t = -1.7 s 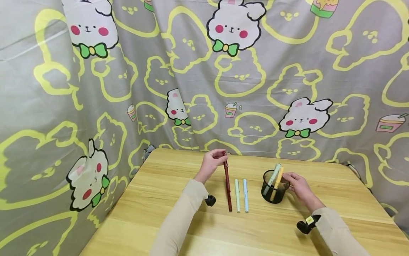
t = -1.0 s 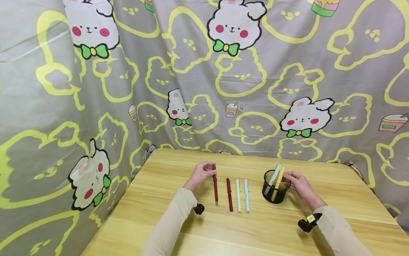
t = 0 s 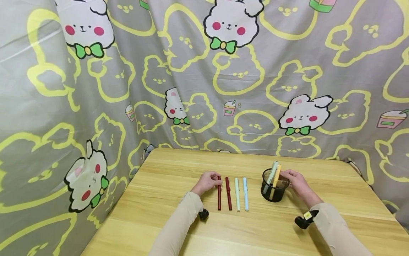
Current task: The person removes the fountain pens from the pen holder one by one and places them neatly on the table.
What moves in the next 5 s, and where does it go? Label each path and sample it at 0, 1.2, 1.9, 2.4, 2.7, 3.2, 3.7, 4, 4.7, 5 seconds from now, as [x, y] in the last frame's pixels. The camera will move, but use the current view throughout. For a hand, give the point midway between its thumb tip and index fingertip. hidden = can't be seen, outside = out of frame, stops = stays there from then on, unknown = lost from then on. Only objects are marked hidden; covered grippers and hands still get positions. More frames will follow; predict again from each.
dark red fountain pen: [219, 193] [215, 195] [218, 185] stops
left hand: [222, 181] [222, 182] [221, 177] [241, 163] [255, 164] [270, 163] [276, 162] [278, 163] [273, 164] [271, 167]

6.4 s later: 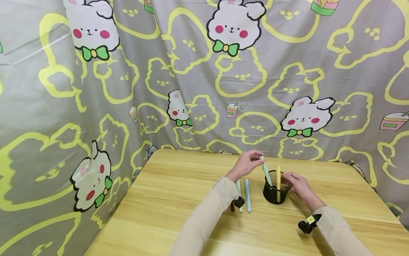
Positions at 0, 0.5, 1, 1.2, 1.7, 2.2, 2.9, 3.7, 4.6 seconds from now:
pale green fountain pen: [267, 173] [263, 164] [237, 164] [227, 169] [215, 178] [210, 187] [211, 191] stops
left hand: [267, 159] [260, 149] [235, 148] [227, 153] [215, 161] [211, 172] [213, 179] stops

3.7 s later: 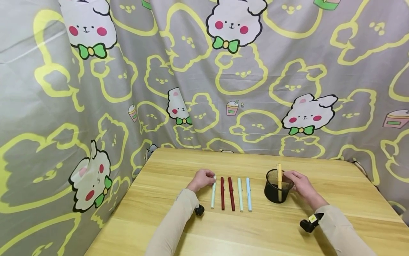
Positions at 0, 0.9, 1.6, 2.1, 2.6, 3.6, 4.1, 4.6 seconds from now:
left hand: [216, 179] [215, 180] [221, 168] [256, 167] [272, 164] [281, 166] [277, 168] [274, 169]

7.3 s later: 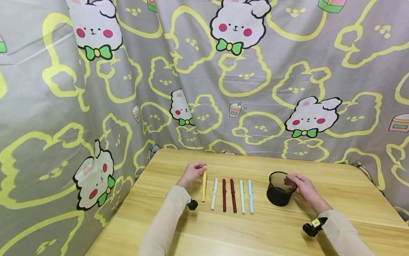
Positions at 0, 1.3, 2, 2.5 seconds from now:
left hand: [206, 167] [209, 178] stops

